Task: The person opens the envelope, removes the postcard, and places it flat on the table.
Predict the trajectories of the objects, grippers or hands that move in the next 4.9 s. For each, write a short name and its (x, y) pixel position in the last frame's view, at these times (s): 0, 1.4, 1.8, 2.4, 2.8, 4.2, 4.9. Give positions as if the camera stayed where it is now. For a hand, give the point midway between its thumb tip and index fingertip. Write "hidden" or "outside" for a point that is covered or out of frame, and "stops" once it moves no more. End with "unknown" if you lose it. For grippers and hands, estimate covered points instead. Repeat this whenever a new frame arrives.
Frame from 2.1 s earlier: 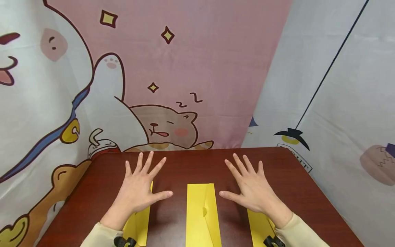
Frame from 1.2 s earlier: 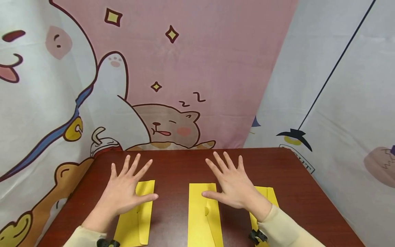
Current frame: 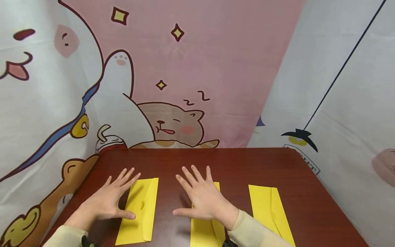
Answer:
left hand: (143, 194) (136, 205) (136, 205) unknown
right hand: (179, 193) (147, 211) (143, 211) (144, 209) (145, 209) (155, 204) (161, 205)

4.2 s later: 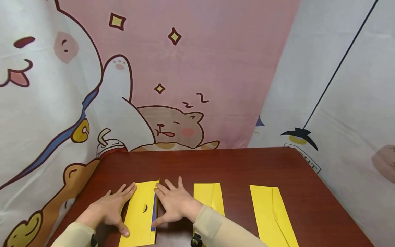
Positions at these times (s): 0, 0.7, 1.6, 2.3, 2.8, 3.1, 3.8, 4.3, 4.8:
left hand: (137, 207) (137, 207) (137, 207) (138, 207) (138, 207) (146, 198) (150, 194) stops
right hand: (156, 207) (162, 207) (166, 209) unknown

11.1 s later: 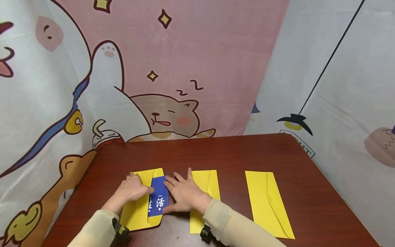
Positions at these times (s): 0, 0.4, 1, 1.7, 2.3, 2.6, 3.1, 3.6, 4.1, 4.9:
blue postcard with white characters: (159, 196) (157, 195) (157, 195) (157, 194) (158, 194) (160, 194) (163, 193) (168, 190) (172, 188) (180, 187)
right hand: (167, 196) (165, 186) (171, 182) (169, 190) (172, 189) (174, 189) (180, 188) (185, 186) (188, 183) (195, 183)

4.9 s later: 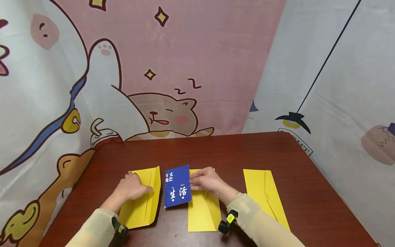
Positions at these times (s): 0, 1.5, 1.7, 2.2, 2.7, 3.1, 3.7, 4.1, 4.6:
blue postcard with white characters: (178, 186) (172, 194) (171, 194) (172, 194) (169, 195) (175, 198) stops
right hand: (193, 181) (187, 187) (187, 187) (189, 187) (188, 188) (188, 187) (187, 180) (189, 177) (199, 176)

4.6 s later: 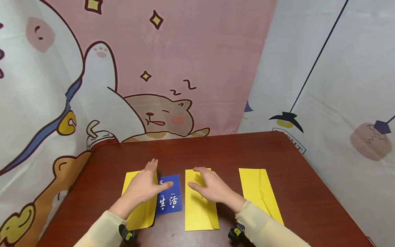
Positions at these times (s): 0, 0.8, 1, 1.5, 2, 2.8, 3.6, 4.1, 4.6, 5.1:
left hand: (168, 172) (189, 185) (192, 190) (196, 194) stops
right hand: (195, 176) (203, 184) (203, 187) (204, 192) unknown

